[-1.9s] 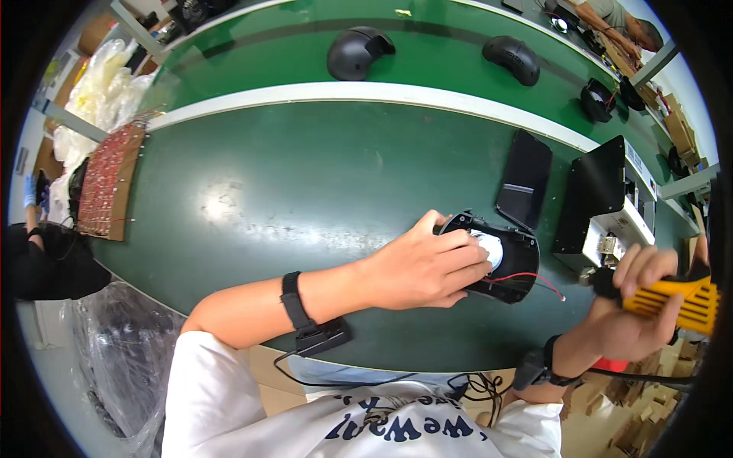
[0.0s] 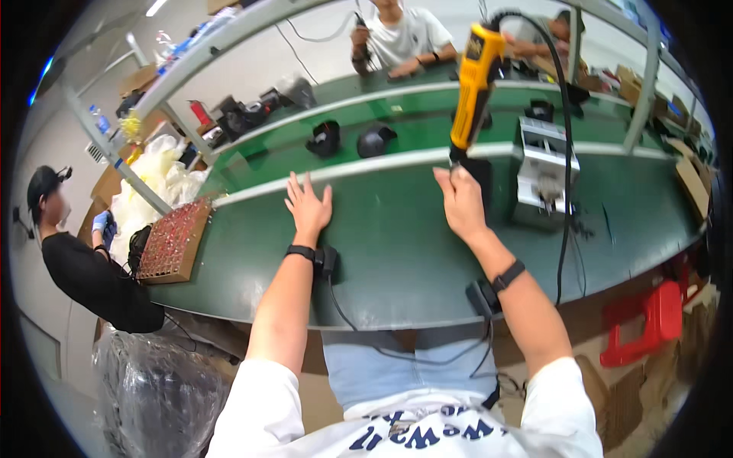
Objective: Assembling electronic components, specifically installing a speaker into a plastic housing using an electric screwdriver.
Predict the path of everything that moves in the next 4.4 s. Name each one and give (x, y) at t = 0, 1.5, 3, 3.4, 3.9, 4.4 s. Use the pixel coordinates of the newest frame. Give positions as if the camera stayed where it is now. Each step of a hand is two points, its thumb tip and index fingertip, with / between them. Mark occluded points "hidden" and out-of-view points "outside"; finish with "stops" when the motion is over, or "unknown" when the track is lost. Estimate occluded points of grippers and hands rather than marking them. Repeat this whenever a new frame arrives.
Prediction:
yellow electric screwdriver: (475, 86) (401, 103) (464, 95) (496, 104) (507, 107) (514, 120)
left hand: (328, 188)/(303, 173) (315, 206)/(296, 198) (328, 202)/(313, 197) (325, 197)/(323, 199) (444, 203)/(448, 188) (430, 200)/(431, 199)
right hand: (439, 172)/(439, 178) (406, 205)/(400, 206) (411, 205)/(419, 208) (419, 206)/(421, 210) (433, 207)/(434, 208) (438, 208)/(442, 212)

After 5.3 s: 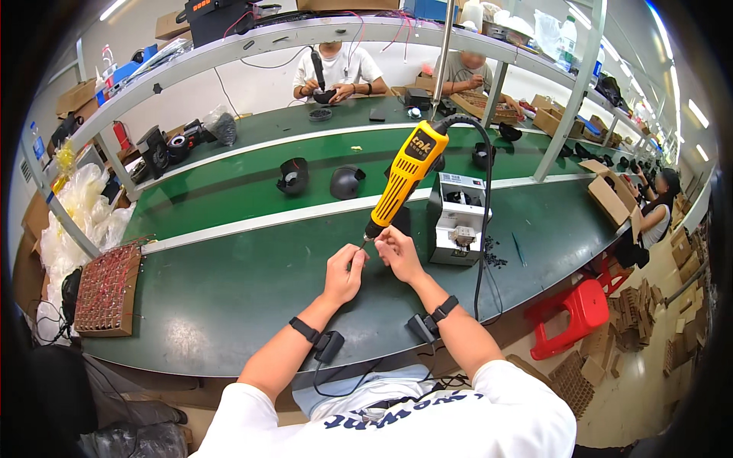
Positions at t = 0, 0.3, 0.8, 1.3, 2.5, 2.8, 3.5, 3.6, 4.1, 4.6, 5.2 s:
yellow electric screwdriver: (408, 172) (409, 170) (407, 164) (413, 169) (441, 188) (429, 196) (426, 196) stops
left hand: (362, 251)/(364, 258) (361, 252)/(362, 260) (367, 258)/(369, 251) (363, 263)/(367, 252) (366, 251)/(371, 245) (372, 257)/(375, 248) (372, 255)/(376, 249) (372, 255)/(376, 249) (369, 254)/(372, 246) (371, 256)/(371, 246) (359, 240)/(364, 244)
right hand: (375, 242)/(379, 243) (381, 238)/(379, 238) (363, 251)/(355, 242) (358, 256)/(348, 243) (375, 229)/(357, 227) (370, 236)/(352, 233) (371, 234)/(352, 233) (372, 235)/(353, 234) (372, 233)/(351, 233) (372, 233)/(350, 233) (378, 228)/(361, 229)

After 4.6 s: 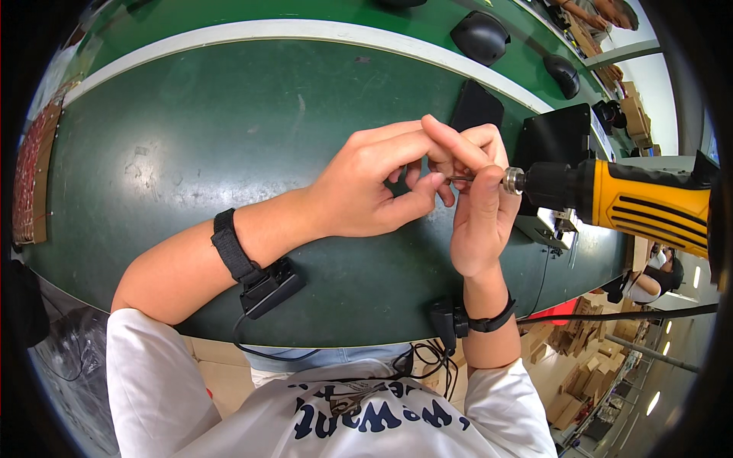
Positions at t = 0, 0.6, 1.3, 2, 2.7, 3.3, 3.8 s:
yellow electric screwdriver: (644, 200) (650, 203) (641, 193) (638, 194) (624, 156) (562, 91) (548, 73)
left hand: (435, 180)/(447, 164) (421, 130)/(424, 139) (439, 169)/(436, 153) (436, 182)/(440, 171) (415, 164)/(399, 166) (411, 160)/(417, 154) (408, 161)/(415, 149)
right hand: (500, 174)/(428, 123) (517, 170)/(444, 117) (497, 159)/(443, 113) (464, 163)/(422, 124) (460, 150)/(428, 119) (443, 150)/(414, 117) (425, 151)/(402, 118)

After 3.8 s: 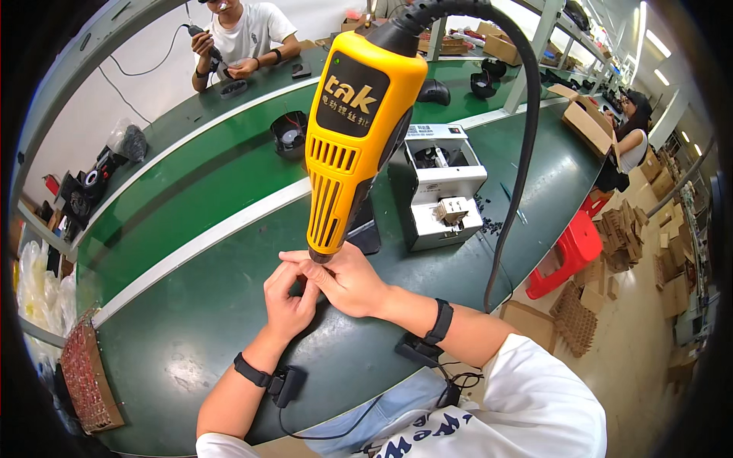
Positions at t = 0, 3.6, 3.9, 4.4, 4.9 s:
yellow electric screwdriver: (344, 149) (381, 161) (396, 160) (399, 145) (386, 146)
left hand: (317, 272)/(315, 263) (350, 294)/(349, 301) (347, 264)/(346, 272) (343, 280)/(339, 279) (346, 284)/(341, 283)

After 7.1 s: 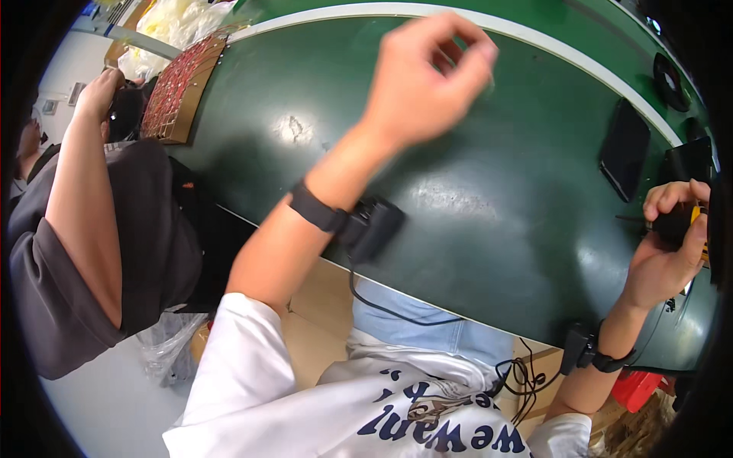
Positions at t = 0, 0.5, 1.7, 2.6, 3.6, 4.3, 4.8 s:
yellow electric screwdriver: (695, 223) (700, 242) (698, 234) hidden hidden hidden hidden
black plastic housing: (126, 109) (126, 109) (126, 109) (126, 109) (126, 109) (540, 287) (545, 291)
round speaker with red wire: hidden hidden (505, 130) (505, 130) (505, 130) (560, 260) (561, 260)
left hand: (494, 57)/(489, 54) (410, 45)/(402, 41) (484, 196)/(463, 174) (298, 235)/(283, 230) (503, 339)/(532, 243) (517, 308)/(573, 222) (524, 295)/(571, 226)
right hand: (703, 220)/(688, 175) (703, 234)/(689, 192) (708, 240)/(692, 193) unknown

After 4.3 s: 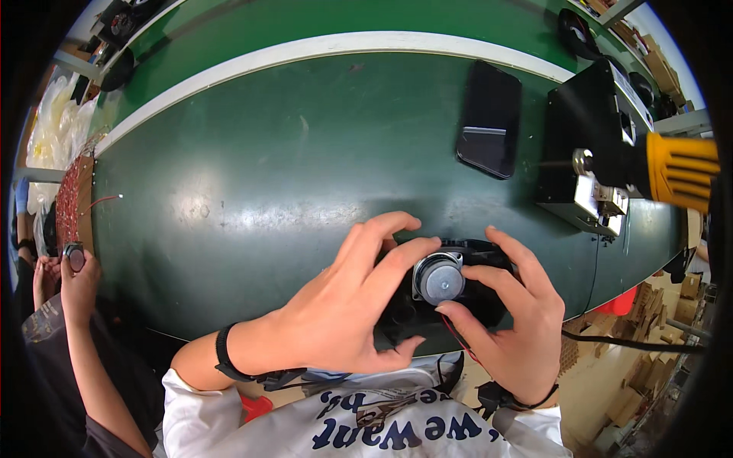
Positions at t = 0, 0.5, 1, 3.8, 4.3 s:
yellow electric screwdriver: (676, 169) (676, 169) (676, 169) (667, 277) (645, 273)
black plastic housing: (447, 289) (432, 293) (428, 294) (438, 281) (436, 283)
left hand: (410, 341)/(437, 245) (411, 329)/(432, 254) (409, 327)/(436, 253) (413, 307)/(450, 292) (413, 312)/(452, 295)

